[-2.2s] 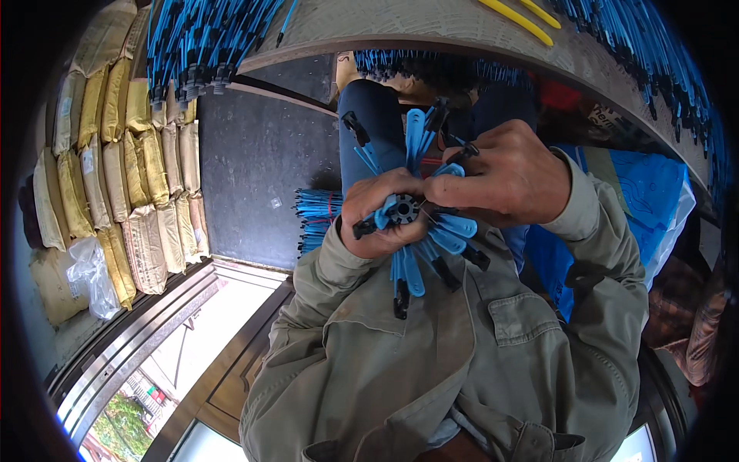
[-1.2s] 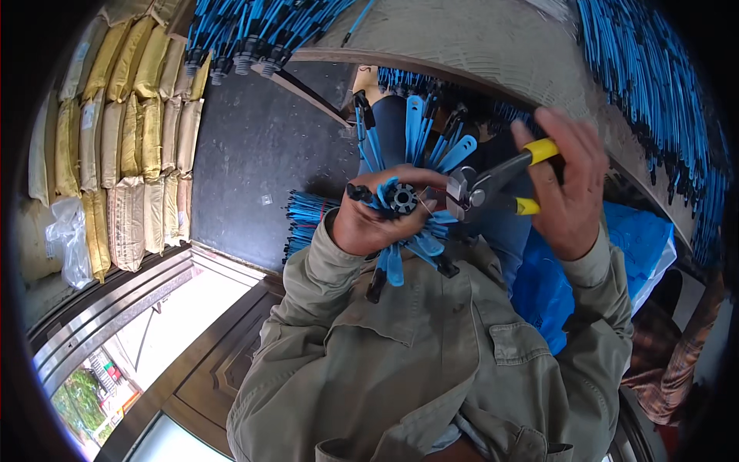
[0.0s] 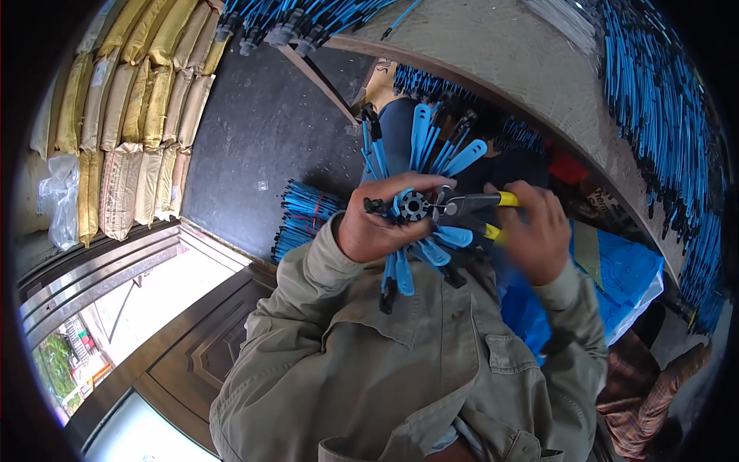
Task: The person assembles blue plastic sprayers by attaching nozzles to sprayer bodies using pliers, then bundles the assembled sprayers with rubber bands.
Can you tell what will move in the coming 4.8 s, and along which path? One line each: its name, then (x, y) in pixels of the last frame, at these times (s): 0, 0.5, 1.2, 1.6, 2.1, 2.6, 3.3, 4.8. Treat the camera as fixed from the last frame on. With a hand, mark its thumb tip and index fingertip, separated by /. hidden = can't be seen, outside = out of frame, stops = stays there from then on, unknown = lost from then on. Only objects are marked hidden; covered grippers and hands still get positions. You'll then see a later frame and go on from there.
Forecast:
yellow-handled pliers: (476, 210) (482, 248) (489, 266) (481, 239) (488, 221) (516, 239) (493, 218) (499, 249)
blue ribbed sprayer assembly with gray hub: (413, 206) (412, 226) (422, 233) (424, 226) (435, 213) (438, 223) (434, 206) (434, 223)
left hand: (429, 219)/(445, 183) (432, 273)/(458, 216) (432, 273)/(466, 224) (447, 263)/(461, 213) (459, 246)/(464, 198) (452, 266)/(466, 218) (449, 255)/(467, 197) (448, 261)/(461, 209)
right hand: (502, 218)/(505, 197) (500, 295)/(496, 249) (514, 308)/(492, 260) (503, 257)/(501, 229) (518, 233)/(526, 223) (544, 272)/(537, 254) (532, 230)/(520, 208) (513, 281)/(506, 272)

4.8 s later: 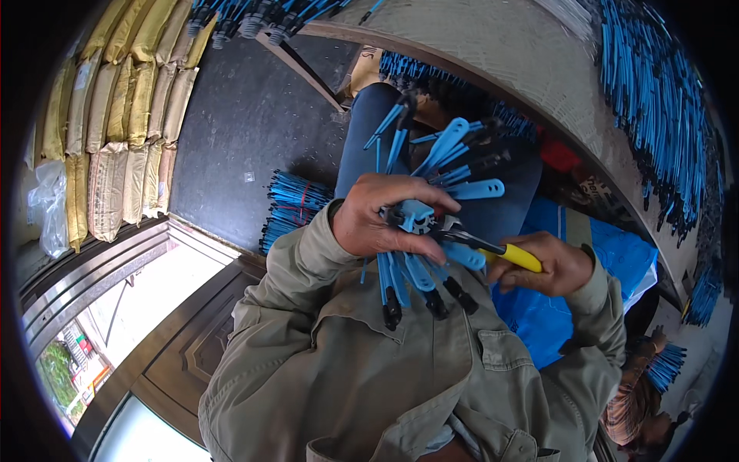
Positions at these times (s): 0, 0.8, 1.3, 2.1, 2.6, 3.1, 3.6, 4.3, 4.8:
yellow-handled pliers: (487, 246) (456, 261) (505, 249) (488, 204) (539, 47) (556, 63) stops
blue ribbed sprayer assembly with gray hub: (418, 219) (405, 208) (423, 217) (373, 163) (400, 161) (442, 130) (466, 92) hidden hidden
left hand: (433, 260)/(447, 205) (406, 270)/(432, 219) (428, 273)/(455, 216) (388, 196)/(400, 167) (396, 183)/(411, 158) (439, 139)/(460, 64) (460, 232)/(417, 35) unknown
right hand: (502, 278)/(495, 268) (473, 293)/(468, 308) (524, 276)/(516, 254) (480, 229)/(490, 198) (521, 90)/(542, 71) (417, 215)/(459, 138) (435, 228)/(483, 141) (427, 214)/(431, 148) (432, 221)/(430, 182)

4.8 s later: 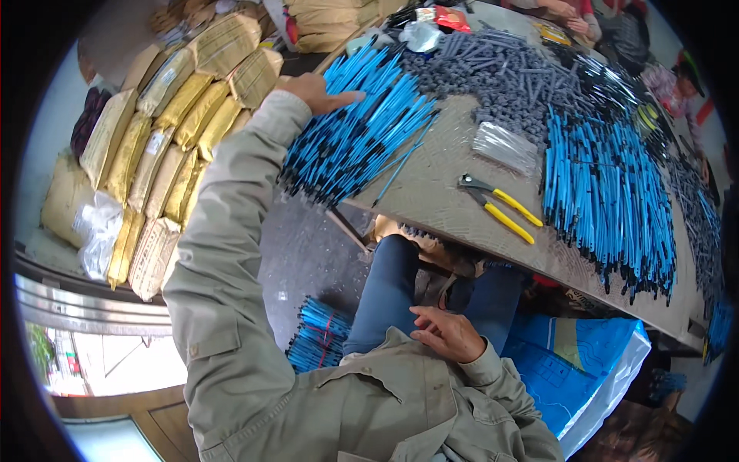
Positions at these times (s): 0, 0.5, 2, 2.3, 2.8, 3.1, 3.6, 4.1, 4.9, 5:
red plastic tying strip: hidden hidden hidden hidden hidden hidden hidden (526, 309) (387, 279) (359, 280)
left hand: (357, 101)/(321, 93) (238, 172)/(255, 161) (381, 295)/(360, 271) (380, 304)/(366, 282) (383, 294)/(362, 273) (384, 289)/(363, 266) (388, 286)/(365, 263) (489, 337)/(506, 336) (291, 302)/(298, 302) (277, 310)/(283, 308)
right hand: (420, 335)/(418, 309) (411, 345)/(410, 321) (532, 199)/(534, 193) (518, 191)/(519, 185) (514, 188)/(515, 183) (525, 233)/(526, 229) (512, 291)/(514, 286) (479, 361)/(474, 352) (410, 297)/(395, 284) (404, 279)/(381, 274)

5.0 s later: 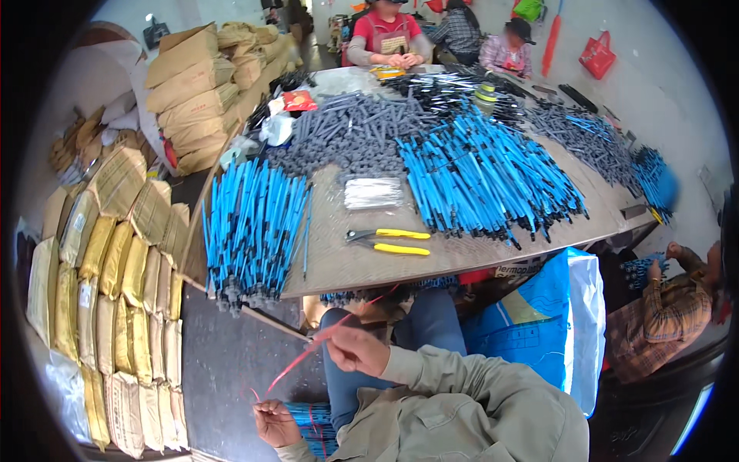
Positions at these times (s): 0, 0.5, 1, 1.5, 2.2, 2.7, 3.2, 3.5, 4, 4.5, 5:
bundle of blue sprayer assemblies: (254, 231) (254, 231) (254, 231) (254, 231) (254, 231) (287, 226) (283, 229) (288, 257) (294, 312) (304, 316) (218, 212)
red plastic tying strip: (305, 355) (288, 373) (216, 287) (205, 248) (278, 214) (290, 219) (278, 207) (285, 245) (318, 359) (342, 372) (291, 299)
left hand: (252, 412)/(256, 407) (251, 392)/(265, 365) (206, 298)/(213, 292) (178, 282)/(183, 273) (236, 230)/(246, 246) (249, 236)/(245, 249) (245, 237)/(250, 244) (249, 272)/(259, 265) (261, 339)/(270, 322) (283, 334)/(287, 311) (176, 231)/(187, 198)
right hand: (337, 334)/(318, 339) (314, 354)/(308, 371) (213, 261)/(208, 265) (251, 174)/(246, 182) (329, 211)/(335, 220) (343, 203)/(349, 210) (324, 207)/(330, 213) (323, 243)/(326, 244) (346, 294)/(340, 287) (355, 292)/(345, 299) (291, 157)/(284, 182)

